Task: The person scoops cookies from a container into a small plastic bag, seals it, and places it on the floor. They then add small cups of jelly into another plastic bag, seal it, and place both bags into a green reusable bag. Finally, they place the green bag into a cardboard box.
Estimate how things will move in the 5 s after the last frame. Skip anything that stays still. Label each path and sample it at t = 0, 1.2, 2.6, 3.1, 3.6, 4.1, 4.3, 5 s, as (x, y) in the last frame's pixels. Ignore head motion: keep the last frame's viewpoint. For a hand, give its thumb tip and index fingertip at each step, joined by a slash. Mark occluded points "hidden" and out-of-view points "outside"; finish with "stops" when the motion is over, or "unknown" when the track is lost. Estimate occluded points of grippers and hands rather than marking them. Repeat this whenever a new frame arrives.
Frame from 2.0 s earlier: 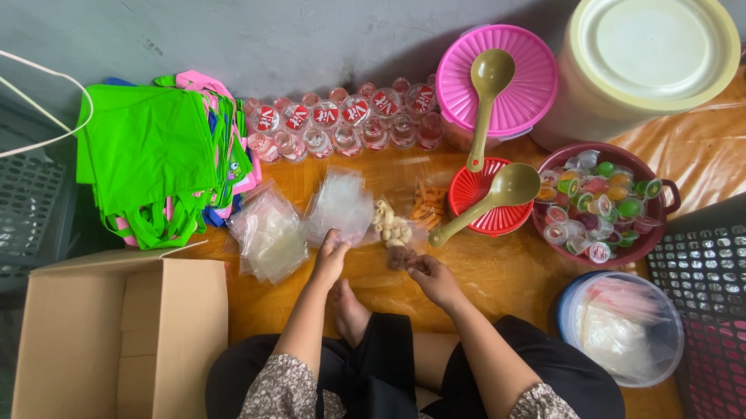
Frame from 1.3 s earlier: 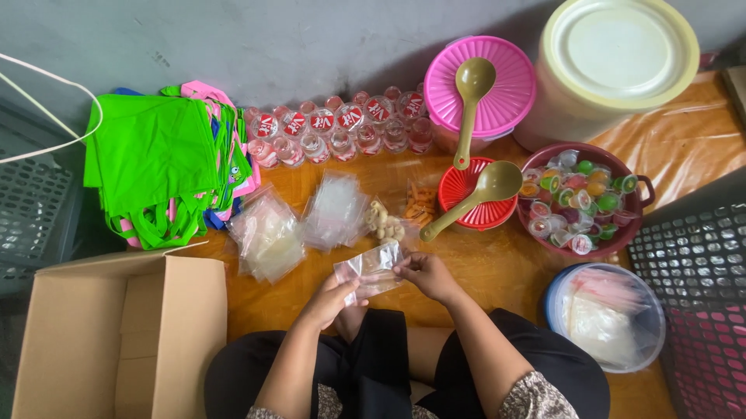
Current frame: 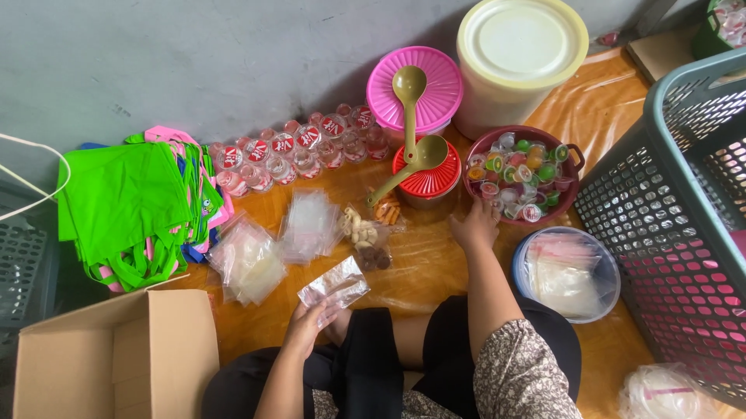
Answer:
small clear zip bag: (335, 287) (347, 300) (365, 329) (360, 321) (356, 353) (362, 348) (363, 342) (357, 331)
maroon basket of jelly cups: (521, 176) (505, 235) stops
left hand: (325, 301)/(327, 293) (329, 309)/(337, 301) (388, 359)/(353, 296) (369, 329)/(350, 302) (364, 327)/(372, 325) (371, 360)/(381, 328) (373, 365)/(374, 312) (374, 336)/(368, 310)
right hand: (450, 213)/(477, 196) (462, 278)/(482, 276) (372, 322)/(369, 316) (370, 318)/(369, 300) (367, 343)/(358, 339) (377, 389)/(362, 367) (375, 389)/(364, 370) (438, 250)/(443, 221)

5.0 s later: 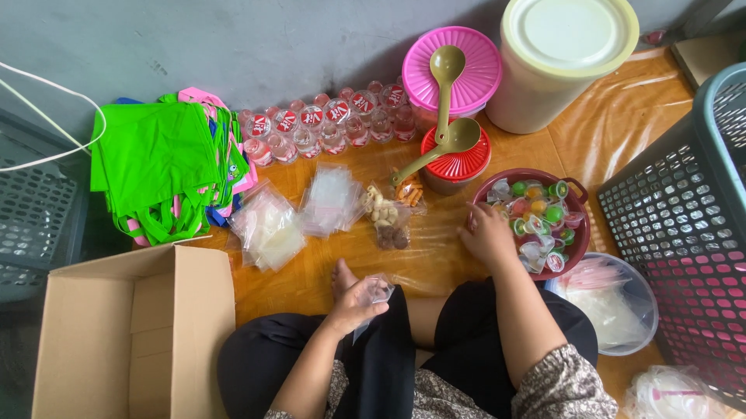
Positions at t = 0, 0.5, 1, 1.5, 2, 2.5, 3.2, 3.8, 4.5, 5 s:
pale jelly cup: hidden (485, 216) (376, 299) hidden hidden hidden hidden hidden hidden hidden
red jelly cup: hidden hidden hidden hidden hidden (483, 204) (374, 298) hidden hidden hidden
left hand: (389, 308)/(384, 283) (396, 314)/(380, 280) (402, 310)/(385, 286) (399, 305)/(387, 282) (397, 305)/(383, 281) (396, 306)/(382, 280) (393, 305)/(380, 281) (388, 299)/(375, 274) (390, 303)/(378, 277) (370, 294)/(370, 274)
right hand: (458, 232)/(466, 204) (480, 219)/(483, 217) (384, 297)/(378, 295) (480, 214)/(483, 207) (485, 204)/(494, 207) (476, 211)/(489, 197) (435, 233)/(441, 214) (463, 219)/(474, 212) (468, 212)/(477, 195) (474, 210)/(479, 205)

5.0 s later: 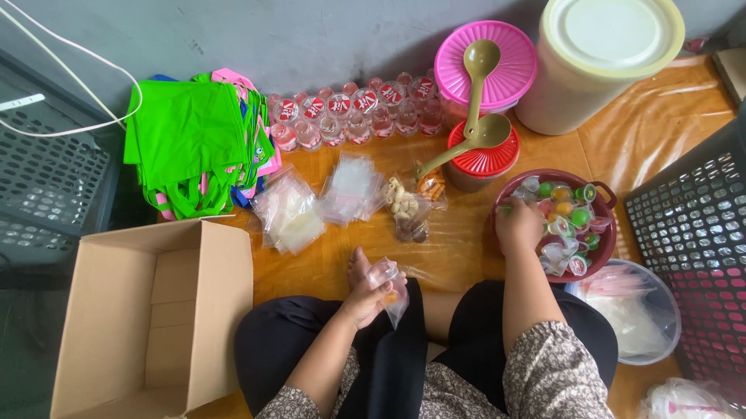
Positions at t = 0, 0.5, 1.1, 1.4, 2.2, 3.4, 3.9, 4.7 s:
maroon basket of jelly cups: (555, 225) (555, 225) (562, 216) (585, 170) stops
green jelly cup: (506, 208) (388, 286) (385, 283) (383, 280) (394, 279) stops
left hand: (393, 282)/(393, 263) (405, 295)/(401, 275) (400, 286)/(395, 265) (396, 282)/(393, 264) (398, 282)/(391, 267) (385, 266)/(384, 263) (392, 274)/(389, 272) (390, 273)/(387, 272)
right hand: (500, 208)/(505, 204) (402, 262)/(397, 257) (521, 225)/(530, 244) (540, 198)/(539, 202) (402, 280)/(408, 273) (401, 275)/(402, 269) (398, 274)/(399, 268) (397, 276)/(395, 274)

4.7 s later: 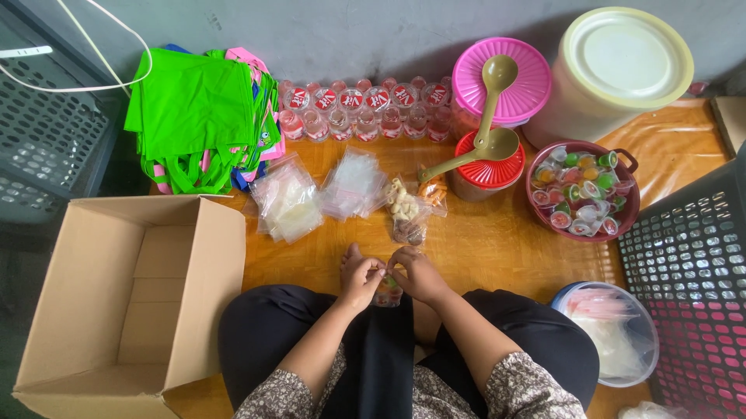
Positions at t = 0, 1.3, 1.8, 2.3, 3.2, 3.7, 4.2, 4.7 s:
small clear zip bag: (388, 287) (385, 284) (397, 273) (428, 204) stops
green reusable bag: (191, 101) (191, 101) (191, 101) (191, 101) (209, 112) (392, 193) (378, 220) (374, 236)
green jelly cup: (390, 282) (391, 277) (398, 269) (433, 205) stops
left hand: (384, 269)/(383, 269) (377, 263)/(374, 262) (382, 262)/(377, 255) (358, 246)/(354, 241) (257, 159)/(258, 140) (370, 219)/(363, 220) (357, 230)/(353, 234) (379, 260)/(368, 254)
right hand: (391, 274)/(390, 271) (402, 265)/(407, 259) (399, 258)/(403, 252) (443, 224)/(443, 221) (418, 234)/(414, 233) (393, 245)/(402, 201) (388, 278)/(388, 237) (383, 272)/(384, 271)

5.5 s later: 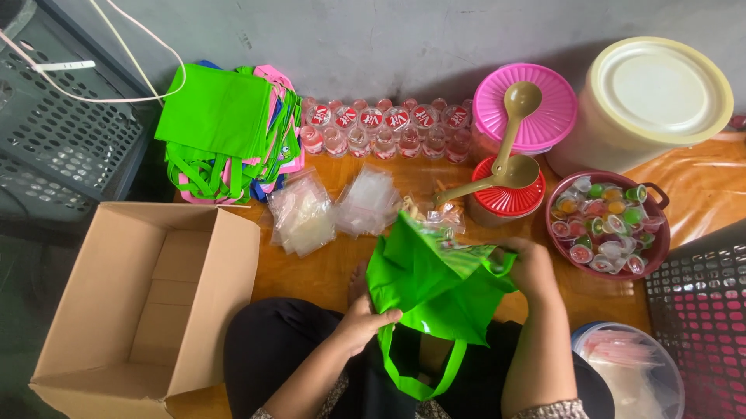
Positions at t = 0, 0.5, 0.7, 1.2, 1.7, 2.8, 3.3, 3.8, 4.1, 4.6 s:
green reusable bag: (437, 285) (425, 297) (430, 306) (438, 294) (434, 287) (394, 241) (398, 238) (405, 252) (403, 276) (412, 270)
small water bottle: (458, 147) (458, 147) (458, 147) (458, 147) (458, 147) (455, 142) (458, 157) (453, 188) (417, 282) (411, 273)
left hand: (400, 315)/(395, 289) (426, 377)/(433, 365) (432, 393)/(448, 373) (410, 333)/(400, 307) (410, 308)/(425, 300) (396, 291)/(407, 281) (408, 284)/(404, 276) (390, 283)/(404, 259) (381, 295)/(388, 258) (379, 295)/(382, 256)
right hand: (496, 252)/(492, 245) (429, 266)/(445, 256) (430, 314)/(431, 313) (448, 285)/(461, 274) (444, 291)/(453, 276) (449, 144)/(449, 132) (459, 154)/(468, 139) (450, 193)/(465, 171) (413, 279)/(414, 253) (400, 286)/(417, 261)

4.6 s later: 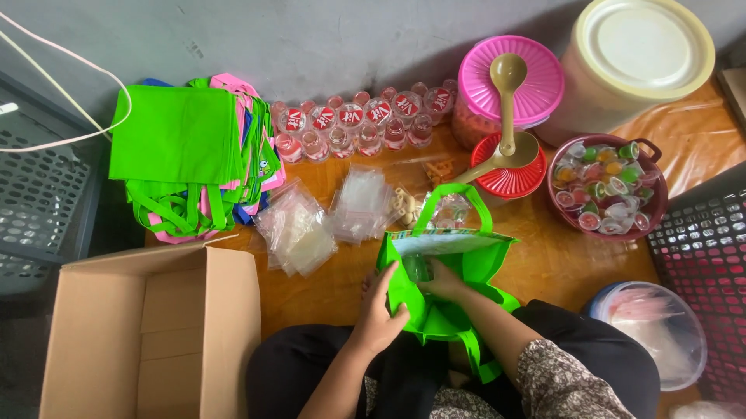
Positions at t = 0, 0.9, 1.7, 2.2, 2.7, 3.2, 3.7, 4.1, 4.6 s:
green reusable bag: (449, 283) (459, 294) (451, 285) (458, 294) (467, 287) (460, 294) (448, 288) (447, 291) (461, 292)
bag of pale cookies: (406, 207) (406, 207) (399, 196) (422, 208) (449, 273) (449, 278) (445, 269) stops
bag of orange snacks: (438, 171) (438, 171) (438, 171) (438, 171) (438, 171) (438, 171) (440, 185) (421, 169) (447, 279)
left hand: (401, 305)/(397, 264) (408, 313)/(402, 263) (413, 310)/(407, 262) (414, 309)/(405, 259) (414, 312)/(411, 263) (413, 308)/(405, 260) (420, 306)/(412, 260) (423, 303)/(414, 257) (415, 300)/(404, 255)
right hand: (411, 285)/(422, 255) (412, 276)/(416, 281) (406, 203)/(405, 181) (436, 212)/(436, 185) (461, 292)/(475, 285) (433, 282)/(430, 283) (429, 188)/(441, 177) (424, 190)/(416, 181) (458, 287)/(458, 292)

